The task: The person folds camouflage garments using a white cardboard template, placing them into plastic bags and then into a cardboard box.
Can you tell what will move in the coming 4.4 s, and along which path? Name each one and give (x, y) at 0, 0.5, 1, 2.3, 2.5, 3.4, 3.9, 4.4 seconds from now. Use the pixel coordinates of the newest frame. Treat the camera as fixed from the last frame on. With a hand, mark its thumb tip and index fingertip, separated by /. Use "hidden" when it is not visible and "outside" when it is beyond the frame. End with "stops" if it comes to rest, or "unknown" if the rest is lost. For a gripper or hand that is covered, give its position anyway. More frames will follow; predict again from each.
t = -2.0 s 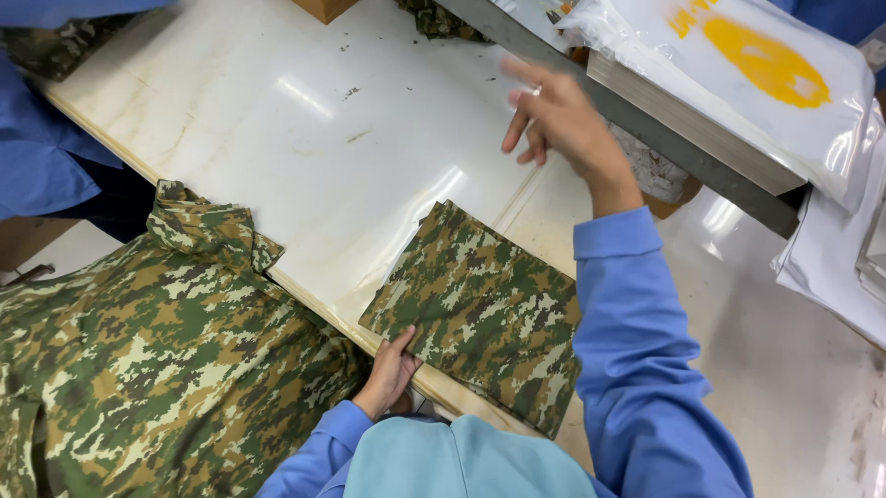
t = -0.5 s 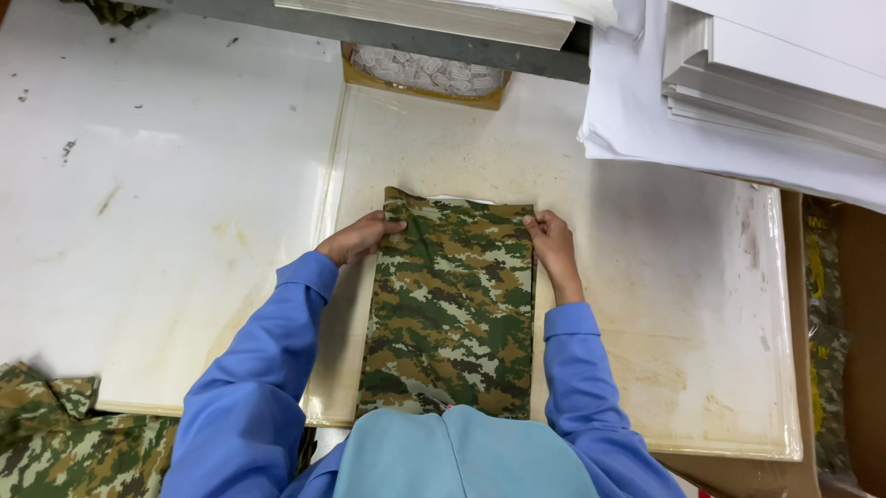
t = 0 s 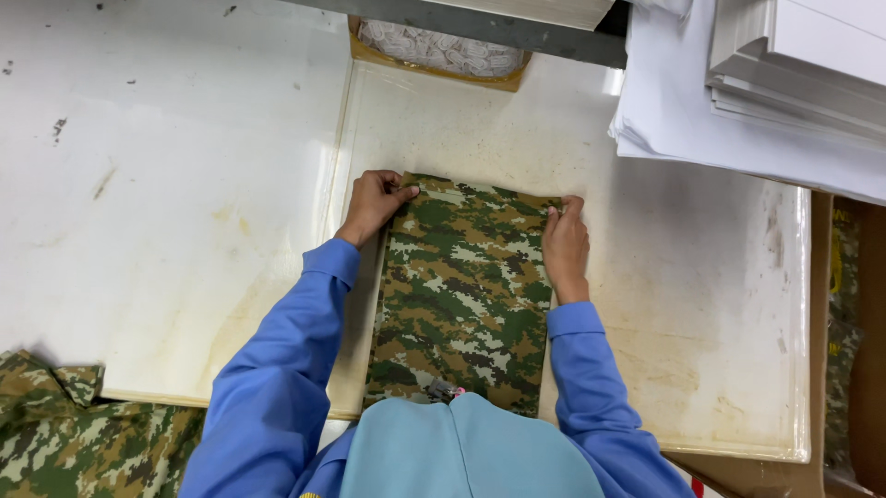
folded camouflage shirt with cardboard insert: (462, 297) (457, 301) (448, 311) (476, 314) (471, 313) (461, 320) stops
left hand: (416, 198)/(407, 196) (416, 223)/(404, 220) (418, 218)/(411, 217) (526, 219)/(535, 210) (506, 214)/(520, 195) (436, 234)/(435, 213) (412, 218)/(407, 212) (383, 223)/(388, 174)
right hand: (558, 219)/(566, 212) (477, 226)/(467, 205) (430, 215)/(424, 213) (571, 234)/(561, 222) (553, 246)/(550, 216) (544, 242)/(546, 233) (543, 237)/(547, 231) (587, 235)/(600, 198)

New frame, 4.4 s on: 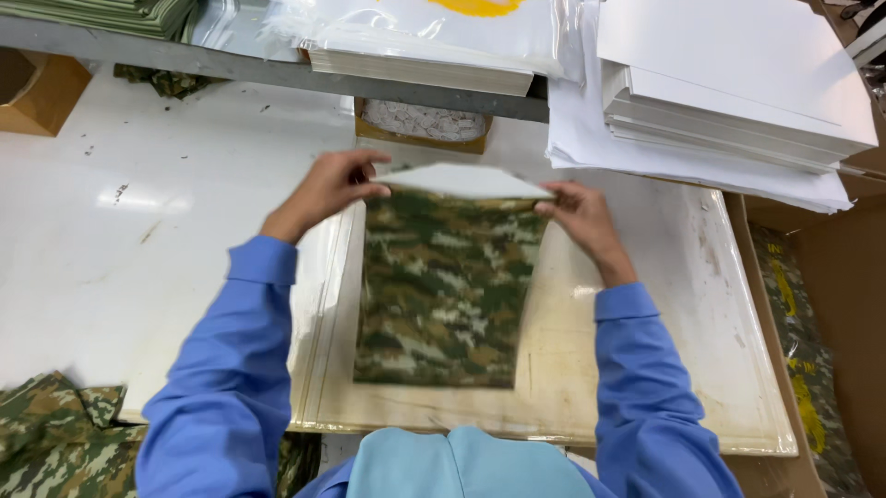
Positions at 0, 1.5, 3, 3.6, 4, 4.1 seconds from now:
folded camouflage shirt with cardboard insert: (446, 284) (426, 313) stops
left hand: (387, 204)/(389, 173) (437, 443)/(436, 418) (430, 425)/(424, 434) (430, 429)/(425, 432) (433, 429)/(428, 432) (435, 431)/(445, 415)
right hand: (537, 217)/(542, 192) (426, 289)/(416, 275) (396, 221)/(393, 228) (385, 218)/(385, 224) (401, 222)/(399, 214) (457, 223)/(453, 223)

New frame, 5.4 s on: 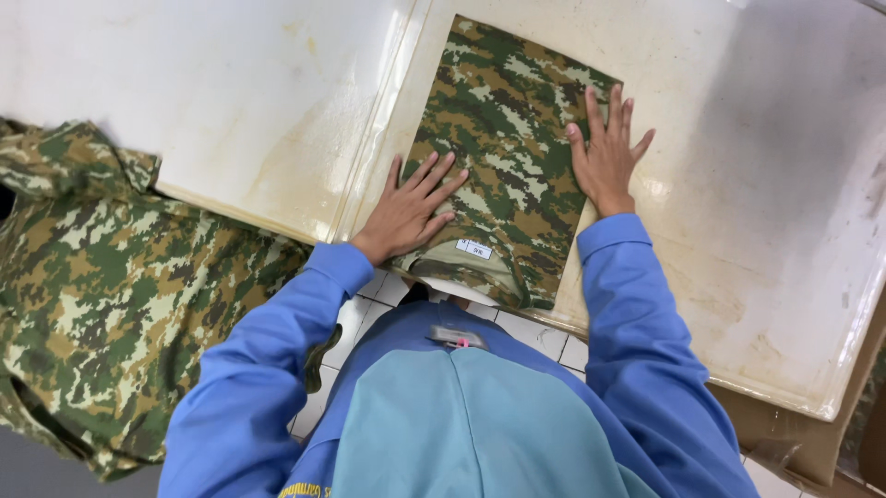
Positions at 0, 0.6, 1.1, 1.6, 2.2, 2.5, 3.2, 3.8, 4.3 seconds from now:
clear plastic bag with yellow emblem: hidden hidden hidden outside outside outside outside (723, 278) (598, 152)
left hand: (456, 220)/(469, 178) (472, 279)/(490, 234) (475, 268)/(489, 214) (394, 138)/(364, 96) (390, 138)/(361, 97) (389, 134)/(359, 94) outside (814, 11)/outside (522, 230)/(527, 215)
right hand: (573, 129)/(593, 94) (579, 142)/(602, 106) outside outside outside outside outside (803, 213)/(779, 214) (672, 114)/(633, 93)

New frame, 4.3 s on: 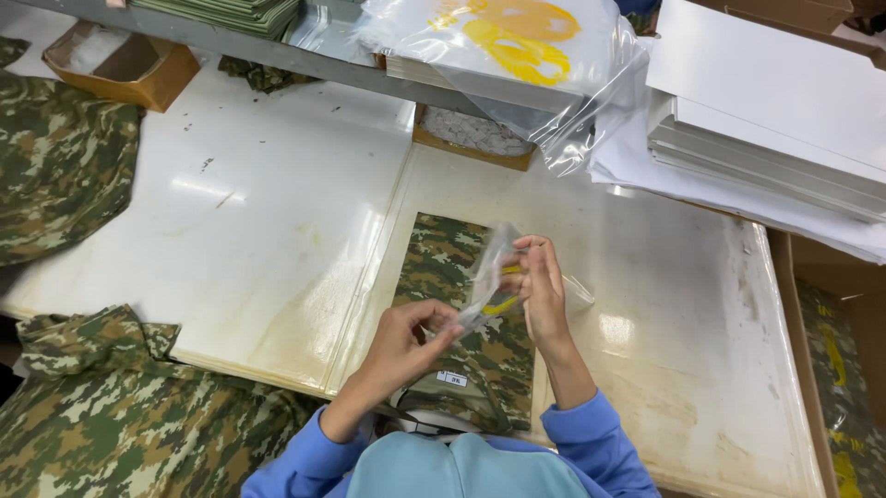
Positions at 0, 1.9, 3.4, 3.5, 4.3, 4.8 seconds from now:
clear plastic bag with yellow emblem: (505, 284) (535, 184) (508, 171) (511, 172) (529, 176) (532, 188)
left hand: (465, 336)/(468, 326) (337, 155)/(351, 160) (444, 210)/(445, 194) (446, 210)/(451, 195) (447, 191)/(468, 165) (448, 213)/(478, 183)
right hand: (537, 257)/(519, 250) (695, 255)/(708, 239) (551, 242)/(544, 224) (553, 241)/(546, 222) (553, 241)/(553, 222) (547, 276)/(548, 263)

